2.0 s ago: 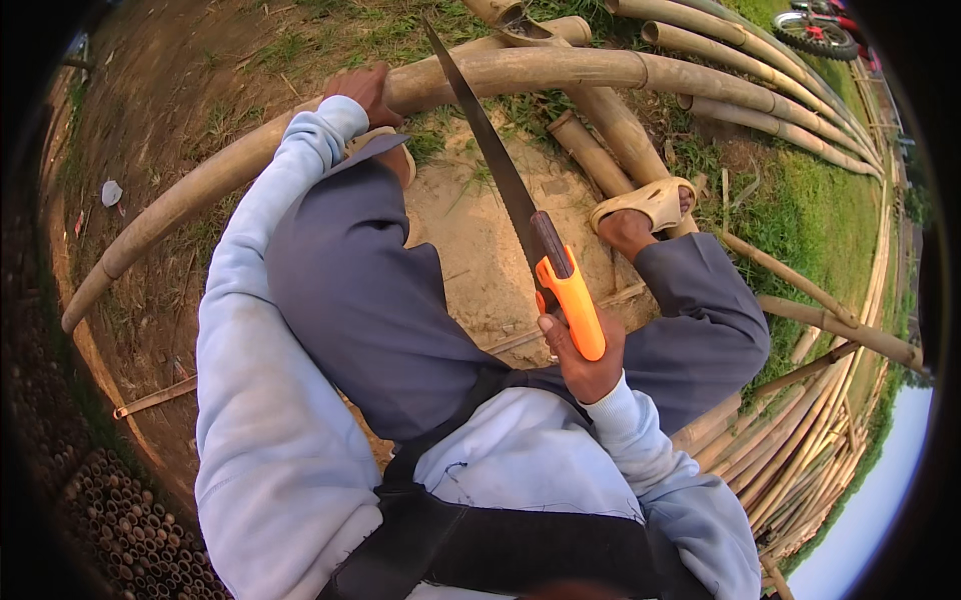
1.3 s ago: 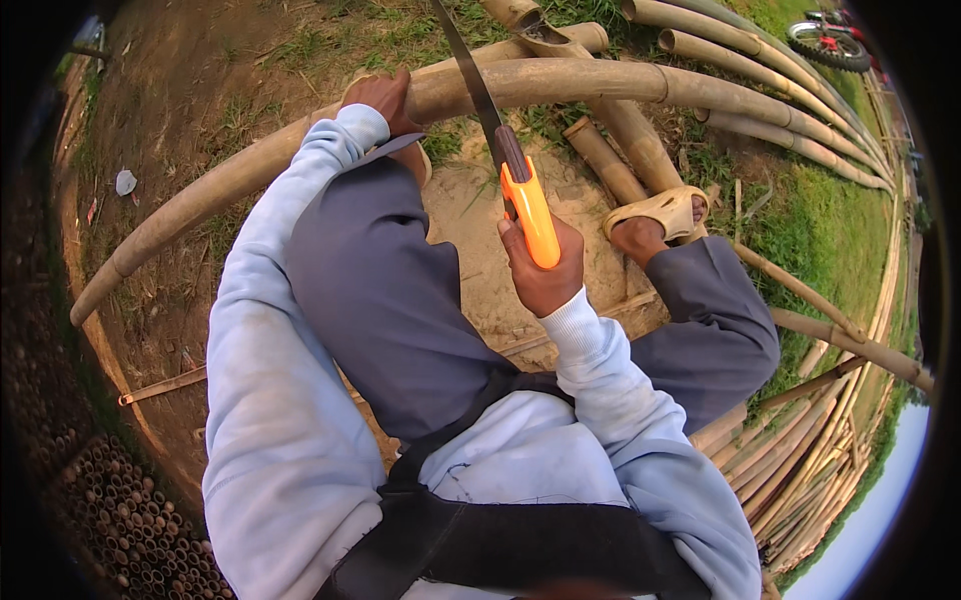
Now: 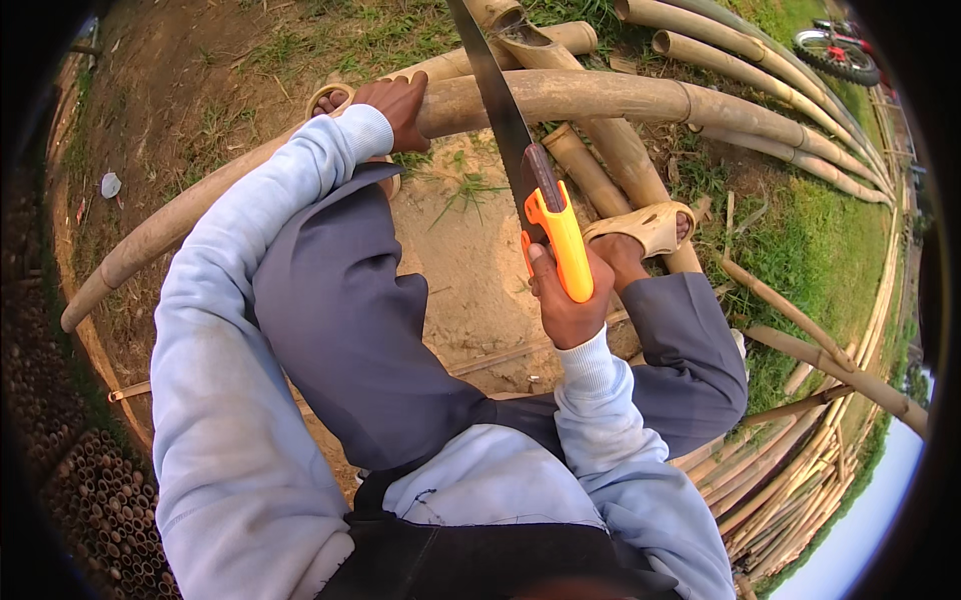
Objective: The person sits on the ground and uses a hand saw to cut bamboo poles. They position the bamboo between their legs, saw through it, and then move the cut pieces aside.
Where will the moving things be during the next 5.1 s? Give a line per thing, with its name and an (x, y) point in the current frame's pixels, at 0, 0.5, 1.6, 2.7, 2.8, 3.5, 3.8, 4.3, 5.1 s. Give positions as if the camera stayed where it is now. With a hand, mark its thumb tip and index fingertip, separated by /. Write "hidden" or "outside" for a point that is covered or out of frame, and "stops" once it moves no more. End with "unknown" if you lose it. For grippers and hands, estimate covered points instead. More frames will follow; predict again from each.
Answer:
hand saw with orange handle: (533, 168) (515, 161) (511, 104) (528, 176) (530, 199) (498, 145) (495, 139) (525, 233) (502, 118)
right hand: (527, 253)/(531, 241) (509, 257)/(514, 258) (509, 179)/(516, 187) (521, 275)/(529, 275) (523, 292)/(530, 289) (485, 230)/(505, 213) (481, 226)/(500, 207) (516, 305)/(524, 284) (503, 221)/(512, 224)

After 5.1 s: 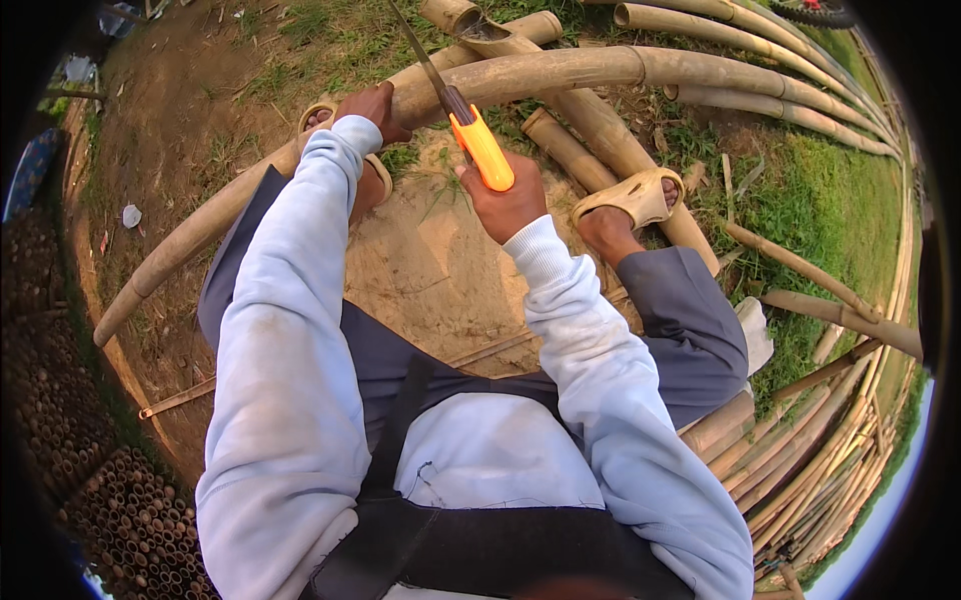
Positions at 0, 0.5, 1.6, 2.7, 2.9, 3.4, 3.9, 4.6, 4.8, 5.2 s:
hand saw with orange handle: (455, 105) (454, 109) (512, 238) (456, 116) (452, 118) (452, 128) (452, 119) (505, 231) (507, 238) (509, 238)
long bamboo pole: (589, 66) (587, 67) (587, 69) (595, 68) (600, 66) (604, 69) (609, 66) (607, 65) (605, 67) (597, 68)
right hand: (469, 198)/(481, 201) (467, 196)/(483, 204) (510, 298)/(513, 273) (457, 188)/(474, 174) (457, 187)/(474, 178) (448, 182)/(461, 164) (448, 178)/(459, 165) (500, 306)/(515, 289) (502, 306)/(514, 293) (504, 283)/(511, 274)

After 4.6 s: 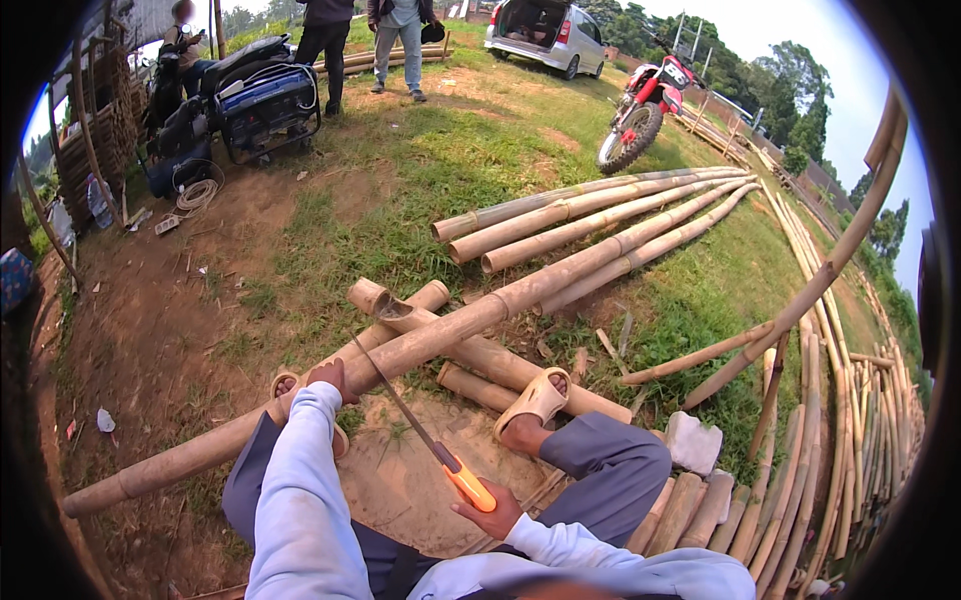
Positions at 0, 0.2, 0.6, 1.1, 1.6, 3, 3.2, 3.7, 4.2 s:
hand saw with orange handle: (441, 453) (444, 458) (445, 454) (383, 370) (389, 380) (384, 376) (389, 385) (391, 385) (428, 432)
right hand: (455, 505)/(462, 493) (456, 506)/(463, 496) (450, 484)/(454, 478) (398, 420)/(407, 421) (410, 432)/(418, 433) (395, 418)/(402, 417) (399, 424)/(407, 422) (403, 426)/(410, 423) (446, 479)/(451, 475)

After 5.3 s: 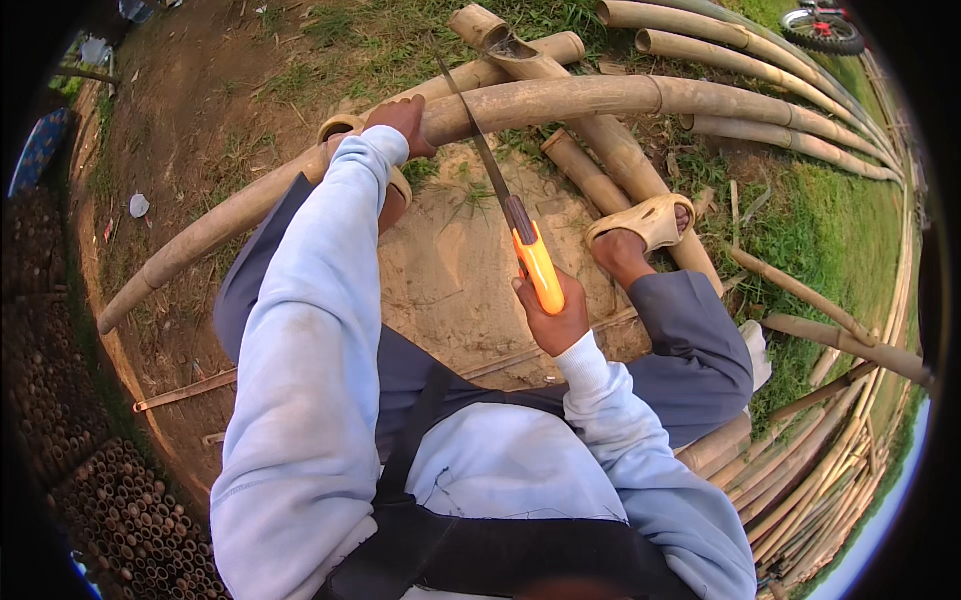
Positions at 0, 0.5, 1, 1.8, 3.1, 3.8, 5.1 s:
hand saw with orange handle: (515, 217) (502, 185) (492, 157) (536, 276) (478, 135) (490, 161) (791, 297)
long bamboo pole: (619, 94) (617, 93) (617, 93) (611, 94) (616, 91) (617, 89) (655, 91)
left hand: (429, 152)/(416, 111) (428, 147)/(412, 109) (429, 149)/(413, 112) (428, 149)/(414, 114) (428, 148)/(411, 112) (425, 145)/(408, 109) (358, 125)/(348, 67)
right hand: (519, 287)/(524, 281) (505, 261)/(512, 257) (500, 234)/(510, 235) (535, 325)/(539, 304) (490, 204)/(499, 206) (498, 234)/(504, 231) (758, 324)/(766, 320)

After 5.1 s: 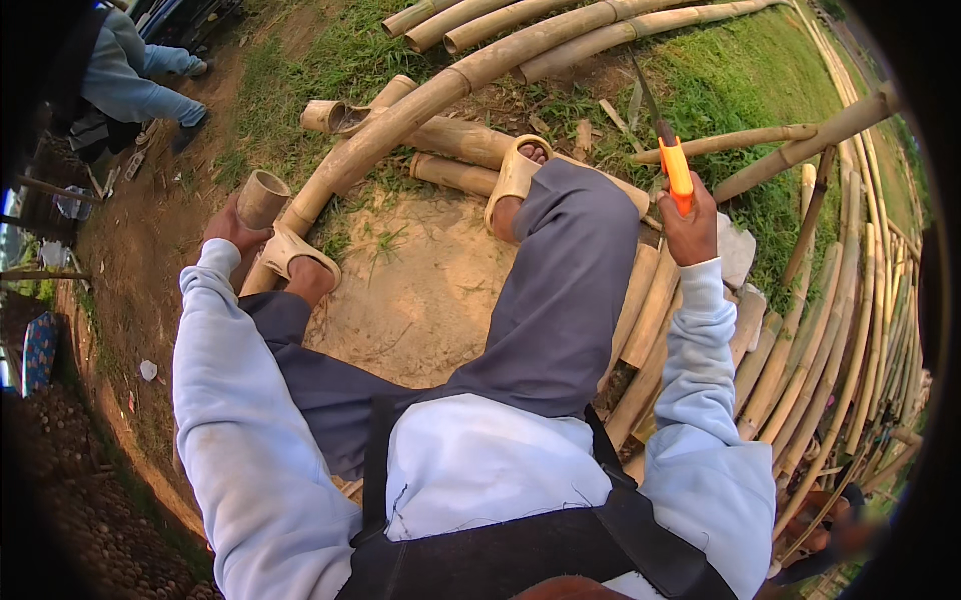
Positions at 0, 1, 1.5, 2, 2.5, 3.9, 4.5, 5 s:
hand saw with orange handle: (667, 142) (619, 137) stops
long bamboo pole: (458, 79) (458, 79) (458, 79) (458, 79) (458, 79) (458, 79) (487, 63) (537, 42)
short cut bamboo section: (252, 217) (247, 360) (215, 339) (203, 288) (222, 289) (214, 287) stops
left hand: (264, 234)/(242, 198) (370, 261)/(356, 250) (326, 240)/(304, 214) (285, 193)/(261, 169) (304, 186)/(287, 187) (345, 148)/(328, 133) (409, 150)/(374, 128) (398, 169)/(376, 139)
right hand: (656, 191)/(664, 182) (619, 197)/(626, 179) (638, 205)/(648, 184) (644, 215)/(651, 197) (631, 213)/(636, 199) (584, 238)/(587, 197) (579, 240)/(587, 197) (545, 235)/(558, 195)

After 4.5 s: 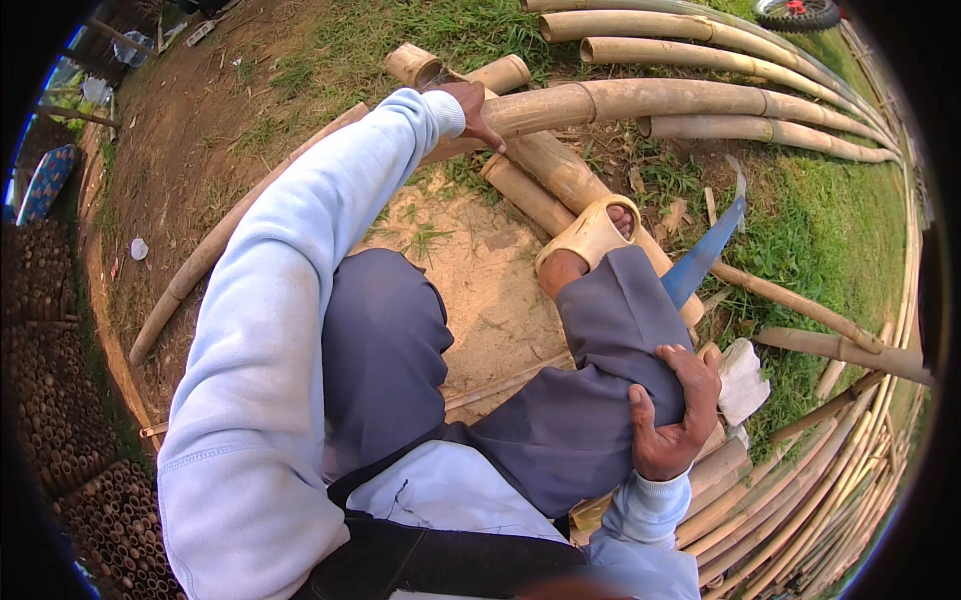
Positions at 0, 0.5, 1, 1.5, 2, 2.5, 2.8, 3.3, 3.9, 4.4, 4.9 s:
long bamboo pole: (623, 99) (686, 107) (624, 124) (479, 152) (490, 146) (584, 125) (584, 125) (584, 125) (584, 124) (565, 114) (552, 122)
left hand: (494, 153)/(465, 106) (473, 170)/(463, 123) (236, 296)/(230, 242) (192, 315)/(181, 280) (206, 229)/(206, 191) (506, 174)/(481, 119) (513, 179)/(489, 131) (511, 179)/(493, 127) (502, 177)/(491, 133) (323, 225)/(321, 171) (289, 248)/(288, 202)
right hand: (633, 388)/(667, 351) (604, 370)/(641, 339) (634, 366)/(666, 337) (674, 375)/(704, 346) (668, 376)/(699, 349) (637, 367)/(679, 339) (634, 366)/(679, 336) (633, 360)/(680, 330) (621, 362)/(669, 327) (623, 365)/(668, 325) (630, 360)/(674, 322)

